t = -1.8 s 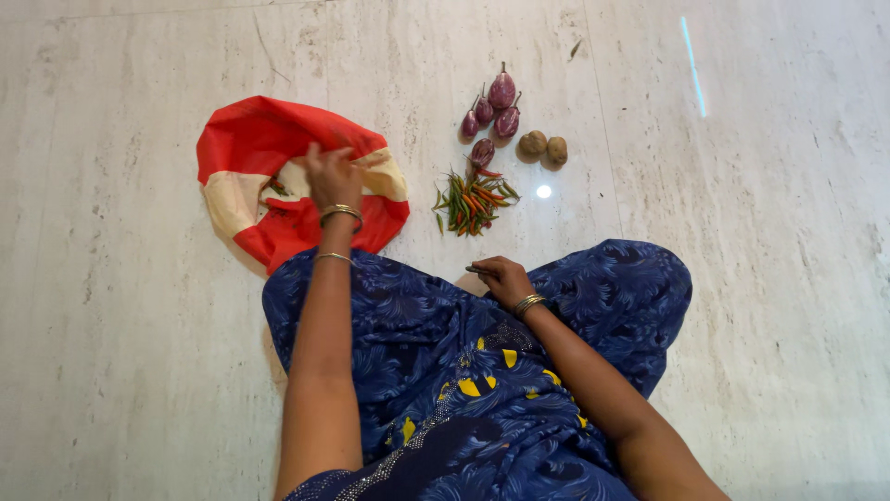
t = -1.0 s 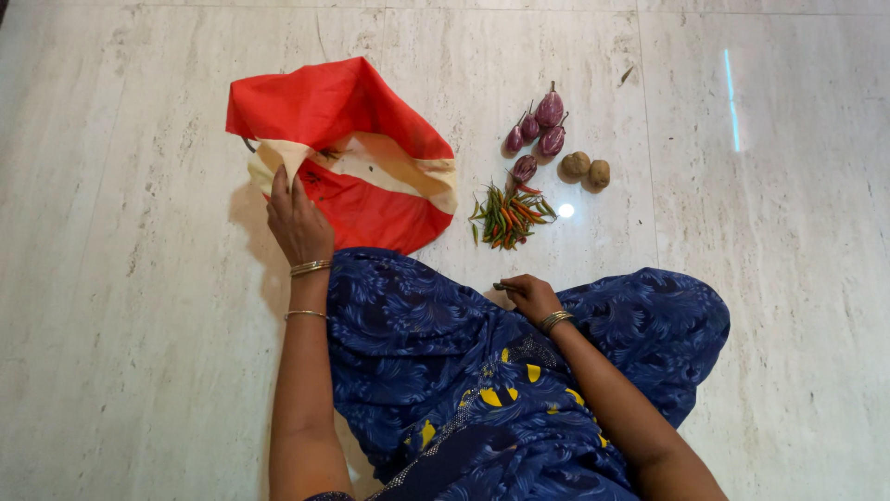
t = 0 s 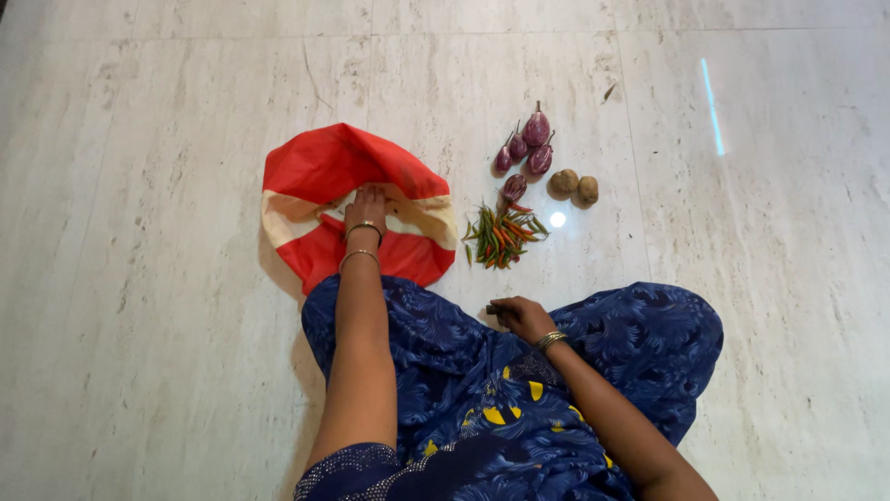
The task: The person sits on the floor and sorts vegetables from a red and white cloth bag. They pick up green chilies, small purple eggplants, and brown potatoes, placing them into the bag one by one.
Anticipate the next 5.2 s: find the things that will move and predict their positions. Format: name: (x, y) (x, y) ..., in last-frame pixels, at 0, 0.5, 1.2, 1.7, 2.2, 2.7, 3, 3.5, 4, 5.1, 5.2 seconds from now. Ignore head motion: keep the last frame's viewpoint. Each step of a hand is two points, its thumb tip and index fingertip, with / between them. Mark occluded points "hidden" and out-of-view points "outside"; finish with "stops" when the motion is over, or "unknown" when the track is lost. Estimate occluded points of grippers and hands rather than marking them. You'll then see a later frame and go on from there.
small dark folded pouch: (495, 310) (494, 310) (500, 308) (498, 306) (499, 305) (511, 279) (507, 291) (501, 290) hidden (509, 313) (509, 313)
single red chili: (392, 213) (392, 213) (392, 213) (429, 234) (465, 254) (498, 272) (507, 287) (504, 284) (503, 279) hidden hidden
left hand: (379, 216)/(380, 188) (383, 219)/(384, 211) (379, 228)/(375, 219) (402, 228)/(405, 208) (395, 219)/(401, 218) (489, 278)/(491, 263) (493, 286)/(491, 276) (495, 286)/(495, 272) (487, 281)/(493, 277) (368, 260)/(362, 241) (360, 280)/(356, 264)
right hand: (504, 316)/(494, 302) (501, 314)/(491, 301) (504, 308)/(495, 300) (501, 307)/(491, 299) (502, 305)/(492, 296) (518, 280)/(515, 265) (507, 289)/(501, 276) (505, 291)/(500, 278) (501, 298)/(493, 287) (519, 256)/(510, 237) (530, 237)/(512, 222)

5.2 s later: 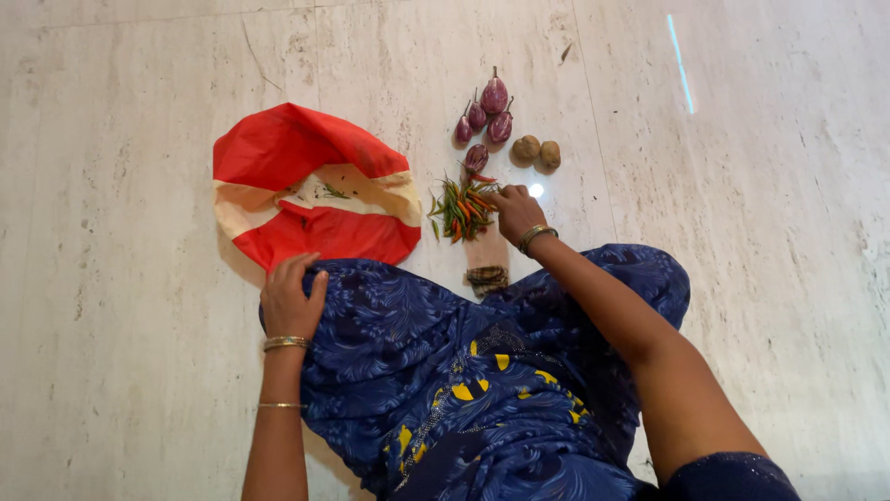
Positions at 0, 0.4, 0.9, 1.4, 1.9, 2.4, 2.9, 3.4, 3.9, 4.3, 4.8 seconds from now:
red and white cloth bag: (316, 186) (316, 186) (316, 186) (316, 186) (316, 186) (287, 204) (134, 273) (143, 340) (142, 353) outside (166, 188)
bunch of green and red chilies: (463, 209) (464, 225) (461, 222) (456, 225) (461, 225) (445, 235) stops
small purple eggplant: (477, 157) (473, 169) (460, 171) stops
left hand: (323, 270)/(317, 254) (324, 276)/(322, 263) (328, 277)/(322, 264) (322, 284)/(313, 272) (329, 275)/(321, 268) (380, 226)/(368, 188) (138, 374)/(104, 360) (141, 344)/(80, 356) (113, 361)/(107, 361) (0, 385)/outside (67, 196)/(58, 189)
right hand: (501, 212)/(483, 197) (482, 194)/(463, 180) (438, 227)/(458, 185) (448, 246)/(452, 212) (458, 239)/(460, 208) (491, 293)/(499, 251) (477, 287)/(480, 245) (471, 286)/(475, 247) (490, 289)/(491, 251) stops

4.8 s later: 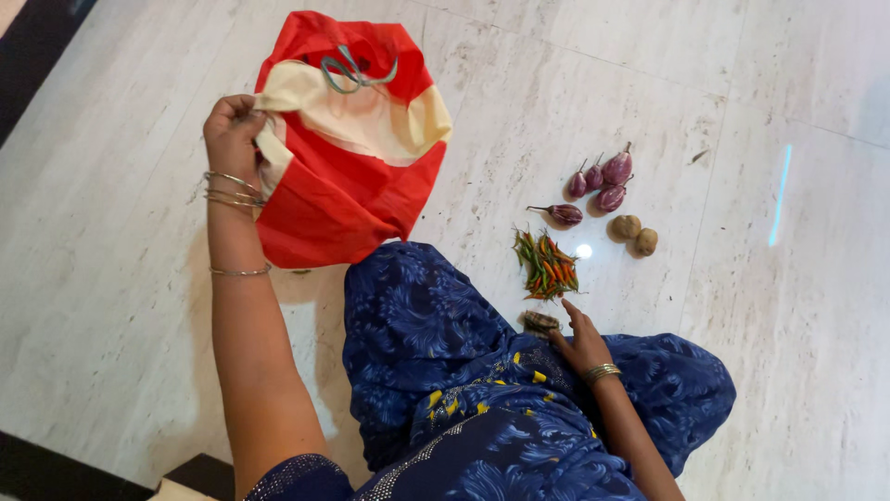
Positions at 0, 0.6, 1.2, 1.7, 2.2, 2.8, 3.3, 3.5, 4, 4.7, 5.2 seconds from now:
red and white cloth bag: (348, 139) (348, 176) (426, 172) (426, 171) (420, 171) stops
bunch of green and red chilies: (545, 264) (545, 264) (536, 254) (555, 250) (488, 204) (431, 208) stops
left hand: (260, 113)/(256, 105) (310, 198)/(270, 204) (401, 231)/(386, 219) (388, 222)/(359, 186) (391, 225)/(364, 187) (389, 227)/(363, 194) stops
right hand: (552, 333)/(565, 299) (564, 310)/(583, 284) (523, 274)/(541, 242) (556, 264)/(563, 248) (491, 201)/(493, 185) (497, 256)/(500, 248) (508, 293)/(520, 271) (523, 288)/(526, 277) (509, 223)/(513, 212) (516, 283)/(515, 280) (536, 258)/(536, 241)

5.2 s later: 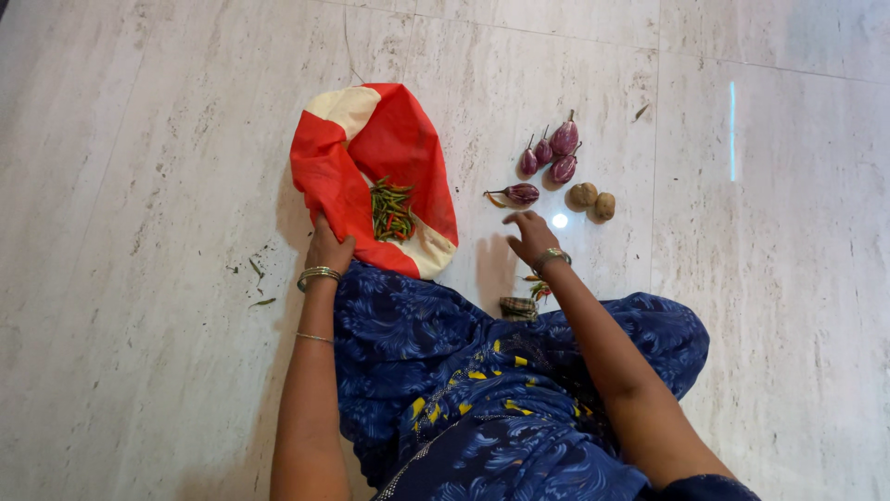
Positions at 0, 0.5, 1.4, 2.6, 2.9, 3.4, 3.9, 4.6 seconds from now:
red and white cloth bag: (374, 180) (375, 178) (377, 176) (368, 182) (368, 182) (368, 182) (368, 182) (356, 181)
small purple eggplant: (521, 193) (521, 193) (521, 193) (521, 193) (521, 193) (517, 188) (463, 188) (366, 187)
single orange chili: (495, 200) (495, 200) (495, 200) (533, 254) (520, 245) (498, 231) (477, 218) (475, 224)
left hand: (351, 236)/(319, 208) (351, 236)/(321, 210) (355, 235)/(322, 210) (364, 269)/(351, 244) (366, 261)/(342, 238) (365, 264)/(338, 242) (355, 255)/(333, 238) (353, 253)/(330, 235)
right hand: (508, 240)/(505, 223) (536, 290)/(533, 278) (500, 229)/(500, 207) (532, 278)/(533, 268) (511, 263)/(511, 255) (509, 199)/(507, 180) (537, 215)/(533, 210) (481, 229)/(477, 229)

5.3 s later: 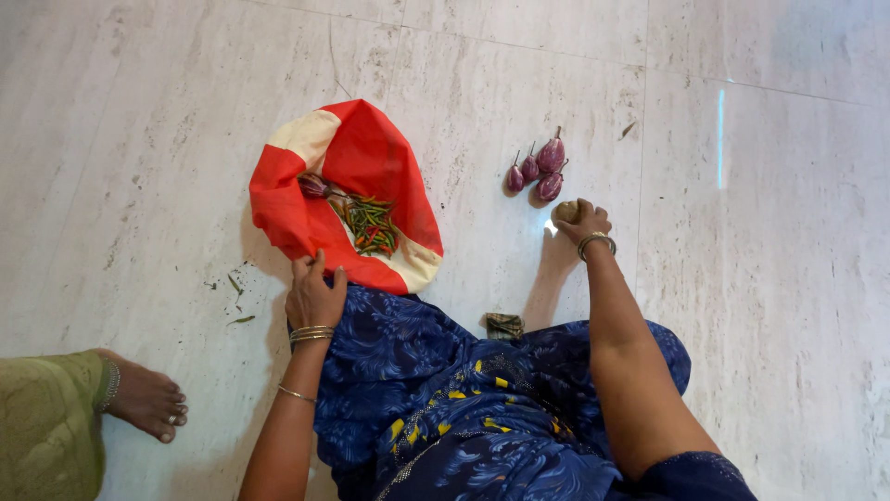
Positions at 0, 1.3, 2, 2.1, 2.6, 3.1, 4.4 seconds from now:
red and white cloth bag: (346, 195) (347, 202) (374, 219) (373, 220) (376, 216) (371, 215) (362, 213)
bunch of four purple eggplants: (540, 170) (540, 170) (533, 178) (532, 179) (536, 177) (530, 206) (389, 189)
pair of brown potatoes: (573, 214) (336, 221) stops
right hand: (554, 222)/(580, 201) (454, 245)/(456, 243) (516, 181)/(534, 171) (510, 180)/(535, 163) (508, 194)/(526, 181) (517, 213)/(526, 208) (399, 167)/(404, 168)

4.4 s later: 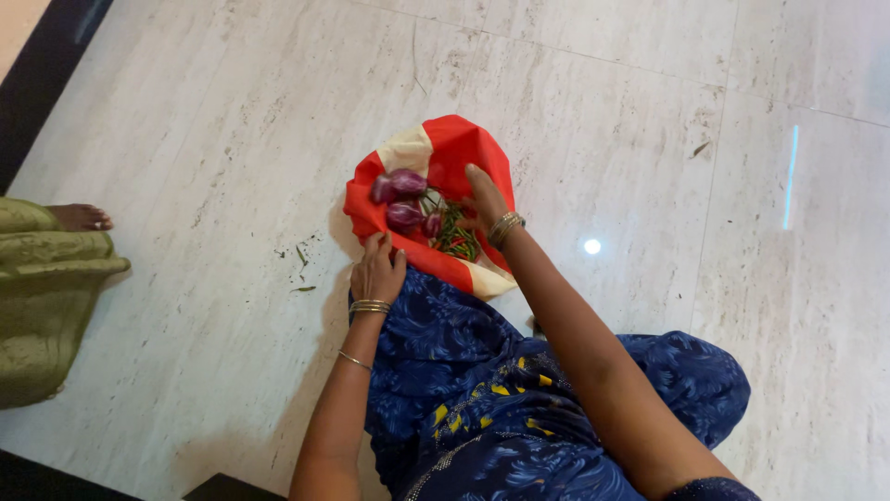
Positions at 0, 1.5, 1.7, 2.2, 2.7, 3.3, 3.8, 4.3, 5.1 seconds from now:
red and white cloth bag: (431, 205) (462, 200) (461, 197) (449, 188) (420, 181) stops
small dark folded pouch: (535, 326) (535, 326) (535, 326) (558, 318) (554, 319) (560, 314) (567, 313) (567, 312) (568, 300)
left hand: (402, 251)/(385, 232) (417, 170)/(414, 161) (446, 172)/(447, 156) (493, 270)/(500, 252) (429, 264)/(416, 257) (505, 295)/(500, 286) (522, 306)/(518, 293) (522, 309)/(520, 295) (525, 302)/(524, 291)
right hand: (469, 165)/(471, 167) (489, 280)/(505, 243) (467, 294)/(480, 258) (538, 331)/(557, 291) (544, 321)/(549, 308) (546, 306)/(552, 303) (541, 307)/(557, 303) (542, 300)/(550, 303) (553, 304)/(561, 274)

